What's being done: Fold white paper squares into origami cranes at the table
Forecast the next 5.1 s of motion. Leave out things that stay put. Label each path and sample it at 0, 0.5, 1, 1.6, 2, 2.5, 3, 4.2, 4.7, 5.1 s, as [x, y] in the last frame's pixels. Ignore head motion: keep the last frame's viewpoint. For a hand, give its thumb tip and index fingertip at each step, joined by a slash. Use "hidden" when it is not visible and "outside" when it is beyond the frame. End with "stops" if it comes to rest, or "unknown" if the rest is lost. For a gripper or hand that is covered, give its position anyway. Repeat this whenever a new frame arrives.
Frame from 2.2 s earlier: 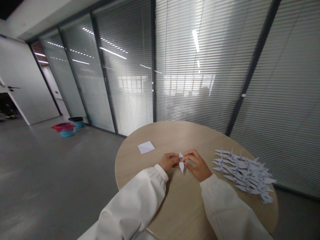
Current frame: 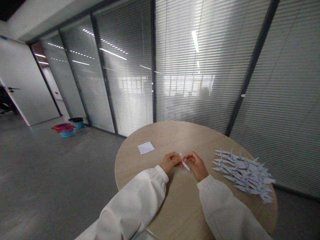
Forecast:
right hand: [184, 159]/[186, 158] [182, 161]/[181, 161] [182, 161]/[181, 165] [182, 162]/[182, 167] [183, 161]/[182, 166] [182, 162]/[181, 165] [181, 163]/[180, 165] [183, 161]/[184, 167] [182, 161]/[181, 160] [183, 160]/[181, 163]

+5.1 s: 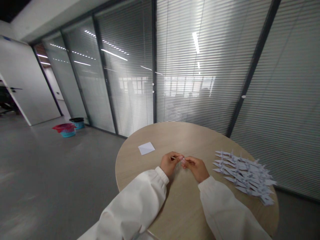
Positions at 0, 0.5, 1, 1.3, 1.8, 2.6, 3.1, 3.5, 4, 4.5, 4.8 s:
left hand: [183, 157]/[183, 158] [183, 157]/[183, 160] [186, 160]/[186, 155] [186, 160]/[186, 156] [186, 159]/[185, 155] [185, 160]/[184, 156] [185, 158]/[185, 154] [182, 155]/[182, 151] [182, 155]/[180, 154] [183, 156]/[184, 156] [183, 157]/[185, 157]
right hand: [184, 160]/[182, 163] [184, 160]/[183, 165] [189, 157]/[187, 163] [189, 157]/[188, 164] [187, 158]/[185, 162] [187, 158]/[184, 156] [187, 158]/[185, 156] [188, 157]/[186, 151] [186, 159]/[184, 157] stops

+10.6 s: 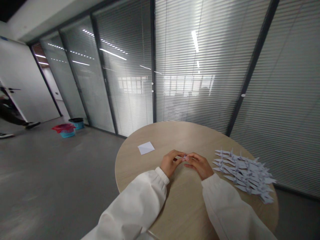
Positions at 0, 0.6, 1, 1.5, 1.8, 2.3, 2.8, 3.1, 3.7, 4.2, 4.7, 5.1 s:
left hand: [185, 160]/[186, 156] [184, 160]/[185, 152] [181, 157]/[182, 151] [180, 156]/[183, 154] [183, 159]/[185, 157] [181, 155]/[183, 155] [178, 153]/[179, 154] [178, 153]/[179, 154] [180, 155]/[181, 156] [184, 157]/[183, 160] [183, 158]/[183, 161] [181, 155]/[182, 158]
right hand: [188, 158]/[187, 159] [188, 158]/[187, 159] [188, 156]/[187, 158] [188, 156]/[190, 158] [186, 159]/[189, 154] [185, 160]/[184, 161] [185, 160]/[183, 160] [184, 161]/[182, 161] [185, 161]/[182, 161] [189, 156]/[188, 158] [191, 155]/[191, 160] [193, 154]/[194, 158]

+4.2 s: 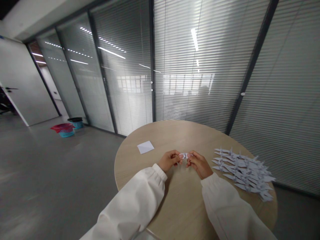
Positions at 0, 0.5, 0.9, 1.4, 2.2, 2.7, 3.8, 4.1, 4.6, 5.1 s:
white origami paper crane: [184, 156] [186, 156] [186, 151] [187, 153] [184, 164] [182, 162] [182, 164] [182, 163] [180, 161] [180, 161]
right hand: [188, 155]/[187, 157] [190, 154]/[191, 159] [193, 153]/[193, 157] [193, 153]/[193, 156] [187, 158]/[186, 161] [187, 159]/[185, 157] [188, 162]/[185, 162] [187, 161]/[185, 161] [186, 158]/[183, 158] [185, 159]/[183, 158]

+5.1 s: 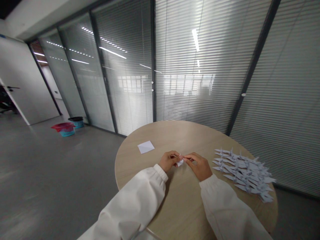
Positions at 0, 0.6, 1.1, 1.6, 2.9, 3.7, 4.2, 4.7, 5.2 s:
white origami paper crane: [181, 161] [181, 162] [181, 161] [182, 162] [185, 158] [222, 176] [221, 172] stops
left hand: [184, 157]/[181, 160] [184, 158]/[181, 159] [183, 155]/[182, 161] [181, 154]/[183, 160] [183, 156]/[180, 162] [181, 155]/[182, 163] [182, 155]/[182, 163] [182, 156]/[182, 163] [178, 156]/[177, 150]
right hand: [185, 159]/[183, 158] [186, 159]/[184, 159] [189, 156]/[186, 158] [188, 158]/[187, 159] [191, 156]/[189, 158] [229, 175]/[229, 179] [226, 172]/[227, 176] [220, 170]/[224, 175] [185, 162]/[185, 153]

